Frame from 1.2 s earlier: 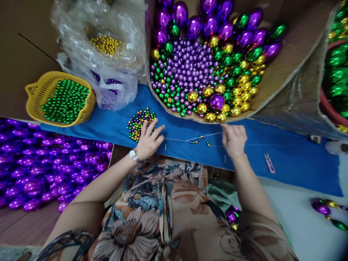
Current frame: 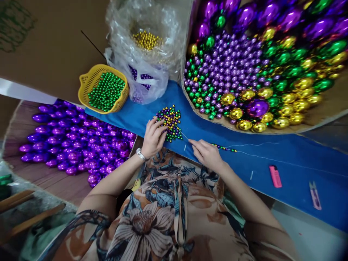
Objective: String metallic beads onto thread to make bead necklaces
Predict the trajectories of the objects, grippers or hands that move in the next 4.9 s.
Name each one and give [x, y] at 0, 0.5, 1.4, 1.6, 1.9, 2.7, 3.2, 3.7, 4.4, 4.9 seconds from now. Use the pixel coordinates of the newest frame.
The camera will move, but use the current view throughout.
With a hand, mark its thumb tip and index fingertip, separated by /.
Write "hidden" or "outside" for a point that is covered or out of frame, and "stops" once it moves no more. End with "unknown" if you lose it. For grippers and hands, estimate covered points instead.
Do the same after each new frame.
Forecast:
long thin beading needle: [186, 138] [180, 145] [180, 145] [180, 144] [181, 145] [184, 141] [183, 140] [182, 141] stops
left hand: [166, 133]/[168, 128] [166, 140]/[169, 137] [170, 144]/[172, 140] [171, 144]/[173, 139] [172, 144]/[174, 140] [173, 141]/[175, 137] [173, 138]/[176, 133] [174, 140]/[177, 135] [170, 139]/[174, 134] [170, 139]/[173, 134]
right hand: [194, 148]/[189, 142] [187, 155]/[181, 147] [188, 153]/[181, 146] [188, 153]/[182, 146] [188, 154]/[182, 147] [190, 150]/[185, 142] [189, 149]/[183, 141] [186, 148]/[182, 140] [188, 148]/[183, 142] [187, 149]/[182, 143]

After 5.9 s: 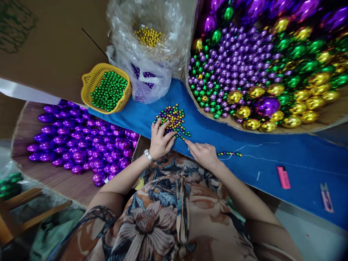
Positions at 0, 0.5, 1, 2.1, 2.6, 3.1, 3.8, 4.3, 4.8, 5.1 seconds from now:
left hand: [174, 138]/[176, 133] [175, 139]/[177, 134] [181, 139]/[184, 133] [180, 140]/[184, 135] [175, 136]/[178, 131] [179, 136]/[182, 132] [179, 134]/[183, 127] [177, 133]/[181, 128] [177, 135]/[179, 130] [176, 136]/[178, 131]

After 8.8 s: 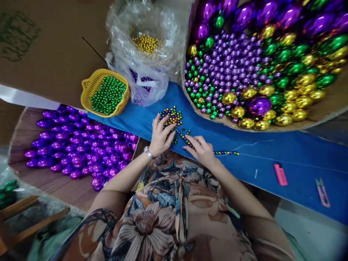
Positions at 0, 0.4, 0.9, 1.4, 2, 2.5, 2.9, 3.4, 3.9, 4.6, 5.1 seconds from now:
long thin beading needle: [183, 137] [188, 141] [189, 141] [188, 139] [193, 140] [199, 136] [189, 132] [184, 136] stops
thread strung with small metallic beads: [227, 153] [231, 154] [234, 154] [230, 153] [245, 157] stops
left hand: [174, 133]/[176, 125] [178, 133]/[177, 133] [178, 133]/[177, 134] [185, 138]/[184, 139] [182, 134]/[182, 135] [191, 139]/[193, 137] [176, 138]/[178, 135] [172, 134]/[174, 130] [173, 131]/[175, 127] stops
right hand: [185, 147]/[185, 136] [191, 150]/[191, 138] [196, 151]/[197, 139] [186, 146]/[187, 135] [206, 149]/[204, 139] [207, 144]/[203, 139] [196, 140]/[193, 136] [192, 143]/[187, 137] [189, 140]/[185, 134] stops

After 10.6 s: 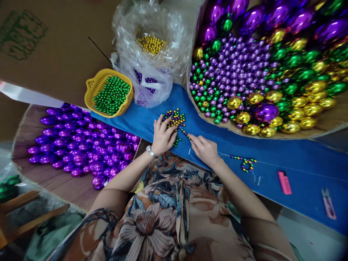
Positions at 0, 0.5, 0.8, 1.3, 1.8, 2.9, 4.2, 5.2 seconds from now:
long thin beading needle: [186, 134] [186, 134] [186, 135] [189, 135] [190, 135] [186, 141] [187, 142] [191, 143]
left hand: [176, 133]/[177, 128] [177, 133]/[178, 129] [178, 134]/[180, 130] [177, 131]/[179, 126] [182, 129]/[185, 123] [174, 139]/[176, 136] [175, 138]/[178, 135] [180, 136]/[179, 137]
right hand: [193, 142]/[188, 135] [193, 143]/[188, 136] [186, 142]/[187, 132] [192, 143]/[192, 134] [194, 142]/[193, 134] [191, 150]/[189, 142] [189, 148]/[187, 141] [200, 150]/[199, 139]

